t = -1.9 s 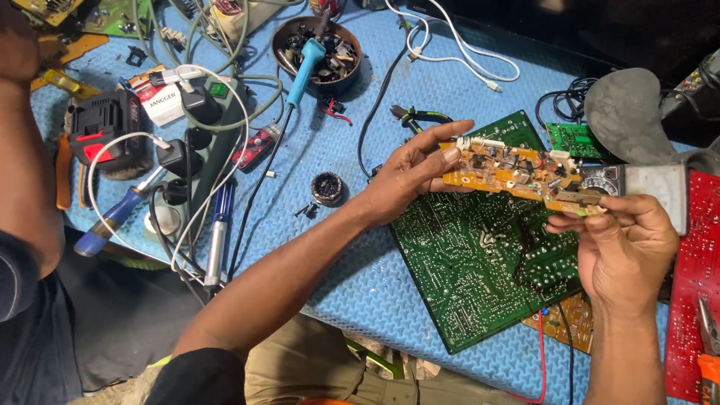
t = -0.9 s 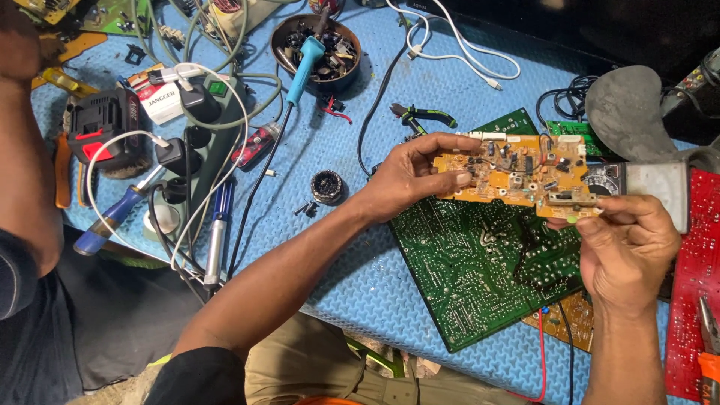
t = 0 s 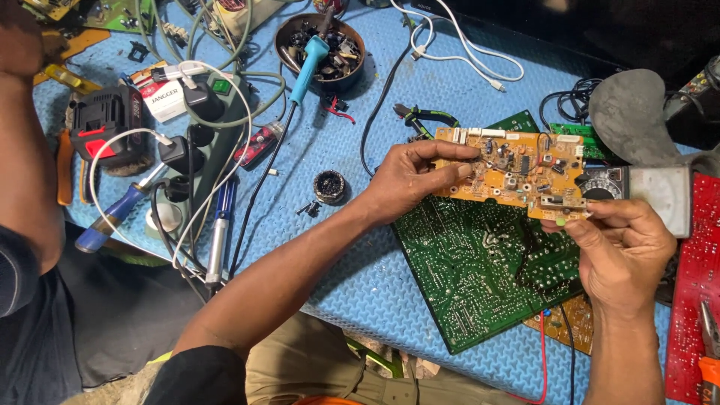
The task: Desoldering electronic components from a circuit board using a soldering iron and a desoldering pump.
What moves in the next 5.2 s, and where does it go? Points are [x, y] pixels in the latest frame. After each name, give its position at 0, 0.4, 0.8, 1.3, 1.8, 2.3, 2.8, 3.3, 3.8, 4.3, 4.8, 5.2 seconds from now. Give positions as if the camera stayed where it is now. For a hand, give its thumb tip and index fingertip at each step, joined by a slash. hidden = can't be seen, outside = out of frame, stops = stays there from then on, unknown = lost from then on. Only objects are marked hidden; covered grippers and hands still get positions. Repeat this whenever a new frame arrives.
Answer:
small orange and green circuit board: [512, 170] [516, 175] [517, 177] [517, 178] [516, 174] [520, 177] [520, 160] [540, 185] [473, 247] [462, 250] [466, 250] [468, 253]
left hand: [464, 171]/[475, 156] [460, 161]/[482, 157] [461, 165]/[483, 157] [462, 166]/[484, 155] [461, 167]/[482, 156] [464, 165]/[485, 153] [458, 174]/[463, 104] [456, 166]/[476, 140] [439, 154]/[459, 130] [440, 147]/[451, 127] [440, 138]/[449, 135] [433, 136]/[441, 131]
right hand: [570, 224]/[591, 212] [589, 218]/[604, 207] [593, 219]/[609, 209] [598, 216]/[609, 208] [594, 215]/[607, 206] [597, 213]/[608, 205] [579, 211]/[604, 186] [596, 241]/[631, 221] [459, 313]/[454, 305] [433, 313]/[425, 303] [420, 307]/[424, 306] [505, 284]/[529, 269]

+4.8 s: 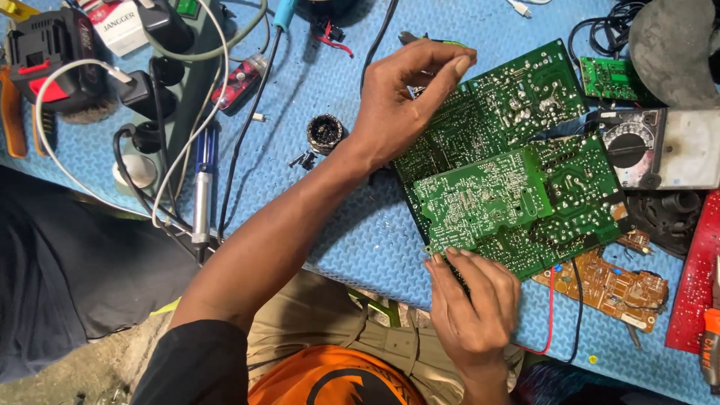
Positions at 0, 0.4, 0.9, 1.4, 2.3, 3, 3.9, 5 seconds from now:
small orange and green circuit board: [481, 200] [481, 203] [482, 203] [480, 213] [484, 223] stops
blue and silver desoldering pump: [205, 182] [205, 182] [205, 182] [205, 182] [205, 182] [205, 182] [214, 199] [375, 218]
light blue soldering iron: [286, 11] [286, 11] [286, 11] [286, 11] [286, 11] [286, 11] outside [713, 194]
left hand: [462, 66]/[473, 62] [456, 61]/[465, 55] [439, 274]/[431, 229] [429, 265]/[430, 232] [372, 277]/[370, 249] [203, 244]/[180, 229] [193, 249]/[195, 223] [404, 266]/[407, 220]
right hand: [430, 260]/[435, 260] [520, 236]/[549, 219] [523, 229]/[546, 213] [513, 250]/[534, 240] [542, 253]/[551, 248] [549, 226]/[557, 208] [304, 6]/outside [626, 233]/[650, 219]

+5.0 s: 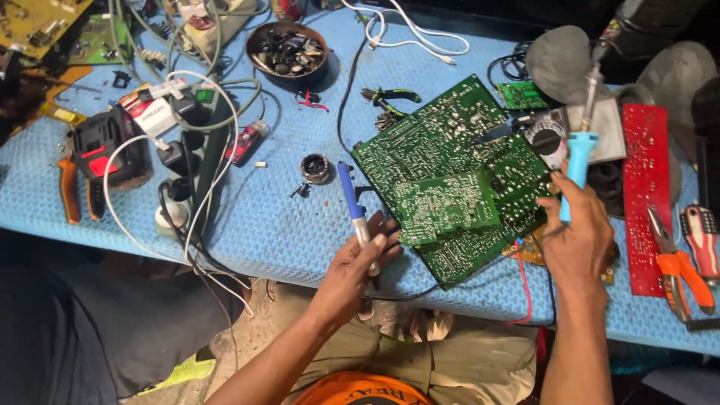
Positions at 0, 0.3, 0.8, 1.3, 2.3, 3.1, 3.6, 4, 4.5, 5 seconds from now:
small orange and green circuit board: [446, 206] [446, 206] [446, 206] [446, 206] [418, 217] [380, 226] [380, 226] [380, 226] [380, 226] [413, 215]
large green circuit board: [459, 174] [454, 175] [450, 177] [453, 194] [441, 193] stops
blue and silver desoldering pump: [358, 217] [360, 216] [351, 217] [336, 186] [354, 209] [251, 243] [248, 248] [251, 246] [279, 248] [355, 232]
light blue soldering iron: [581, 146] [566, 129] [566, 132] [562, 189] [474, 218] [301, 177] [285, 171] [293, 175] [411, 233] [435, 260]
left hand: [380, 239]/[382, 214] [383, 233]/[379, 205] [374, 230]/[372, 203] [356, 209]/[359, 190] [368, 230]/[364, 237] [248, 255]/[263, 236] [243, 258]/[259, 244] [252, 256]/[261, 240] [302, 253]/[303, 241] [374, 250]/[363, 244]
right hand: [549, 194]/[555, 176] [542, 182]/[542, 160] [542, 182]/[543, 162] [532, 231]/[534, 213] [475, 274]/[494, 248] [349, 194]/[348, 173] [335, 178]/[335, 165] [335, 197]/[328, 176] [431, 285]/[444, 260] [464, 310]/[473, 289]

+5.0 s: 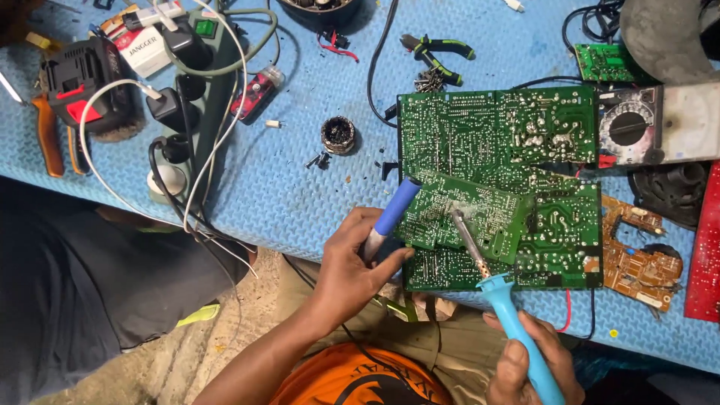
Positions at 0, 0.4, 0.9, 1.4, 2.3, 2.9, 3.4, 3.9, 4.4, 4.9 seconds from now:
small orange and green circuit board: [464, 217] [460, 220] [457, 221] [453, 225] [439, 238] [439, 238] [439, 238] [439, 238] [439, 238] [452, 232]
blue and silver desoldering pump: [386, 225] [389, 231] [390, 235] [390, 234] [308, 228] [302, 229] [305, 228] [307, 227] [363, 217] [390, 221]
light blue soldering iron: [496, 289] [492, 288] [493, 286] [496, 287] [449, 242] [349, 161] [347, 154] [355, 166] [511, 283] [505, 290]
left hand: [410, 252]/[396, 243] [411, 256]/[397, 242] [413, 259]/[396, 247] [415, 259]/[396, 250] [342, 234]/[341, 223] [331, 237]/[329, 226] [333, 238]/[331, 227] [346, 237]/[338, 223] [388, 245]/[377, 235] [407, 250]/[405, 229]
right hand: [515, 342]/[525, 313] [509, 340]/[521, 310] [511, 339]/[524, 308] [524, 337]/[532, 306] [480, 286]/[490, 256] [369, 180]/[371, 158] [366, 165]/[368, 150] [376, 192]/[371, 170] [542, 330]/[547, 301] [531, 335]/[541, 310]

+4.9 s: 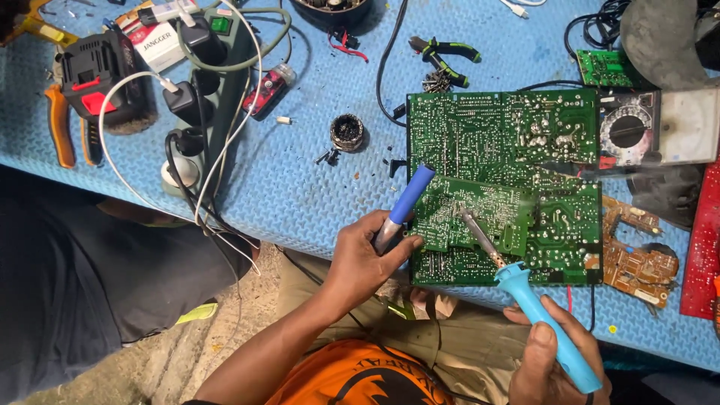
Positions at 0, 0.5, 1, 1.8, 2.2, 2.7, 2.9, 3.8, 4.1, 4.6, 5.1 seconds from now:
small orange and green circuit board: [470, 217] [469, 217] [472, 217] [469, 215] [423, 223] [423, 223] [423, 223] [423, 223] [465, 214] stops
blue and silver desoldering pump: [401, 214] [400, 215] [398, 216] [396, 218] [357, 228] [349, 231] [347, 233] [356, 222] [376, 218] [384, 218] [387, 217]
light blue soldering iron: [513, 280] [505, 280] [504, 295] [517, 257] [410, 162] [367, 146] [363, 145] [473, 224] [507, 288] [502, 290] [498, 287]
left hand: [417, 242]/[415, 222] [419, 245]/[414, 226] [420, 247]/[416, 227] [417, 247]/[411, 234] [382, 248]/[379, 235] [373, 249]/[370, 236] [374, 249]/[371, 234] [387, 245]/[381, 225] [403, 241]/[397, 228] [409, 246]/[405, 231] [409, 244]/[407, 229]
right hand: [540, 322]/[548, 300] [530, 328]/[538, 302] [527, 344]/[536, 317] [544, 308]/[552, 275] [440, 184]/[436, 165] [388, 160]/[389, 144] [381, 154]/[383, 139] [498, 275]/[502, 243] [537, 333]/[544, 308] [522, 334]/[535, 310] [522, 332]/[533, 306]

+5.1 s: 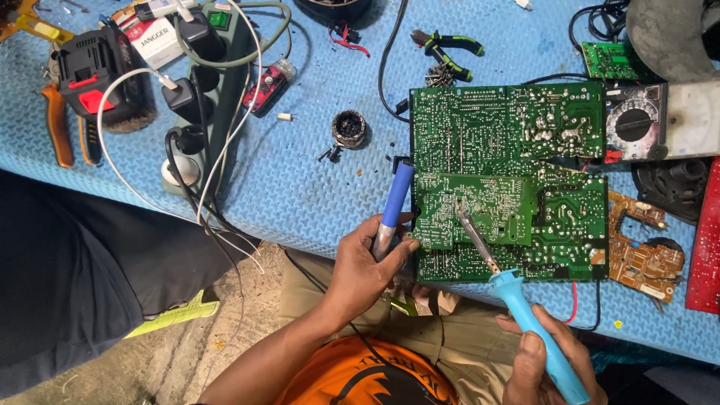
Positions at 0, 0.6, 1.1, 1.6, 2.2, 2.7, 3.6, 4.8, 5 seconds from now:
small orange and green circuit board: [475, 210] [475, 211] [477, 212] [491, 212] [491, 212] [491, 212] [477, 207] [471, 209] [461, 209]
blue and silver desoldering pump: [391, 215] [398, 220] [399, 222] [370, 225] [352, 224] [371, 220] [398, 214] [390, 213] [353, 222]
light blue soldering iron: [506, 286] [509, 295] [521, 302] [435, 178] [366, 149] [481, 229] [521, 267] [535, 266] [469, 210]
left hand: [415, 242]/[412, 227] [416, 243]/[417, 224] [417, 244]/[419, 230] [394, 244]/[397, 231] [380, 239]/[381, 228] [398, 243]/[397, 225] [418, 239]/[418, 218] [410, 235]/[410, 221] [377, 235]/[381, 220]
right hand: [531, 332]/[541, 305] [538, 338]/[544, 315] [549, 348]/[556, 320] [467, 207]/[466, 184] [374, 175]/[377, 150] [506, 276]/[514, 246] [553, 308]/[555, 286] [570, 312]/[574, 286] [506, 250]/[505, 224]

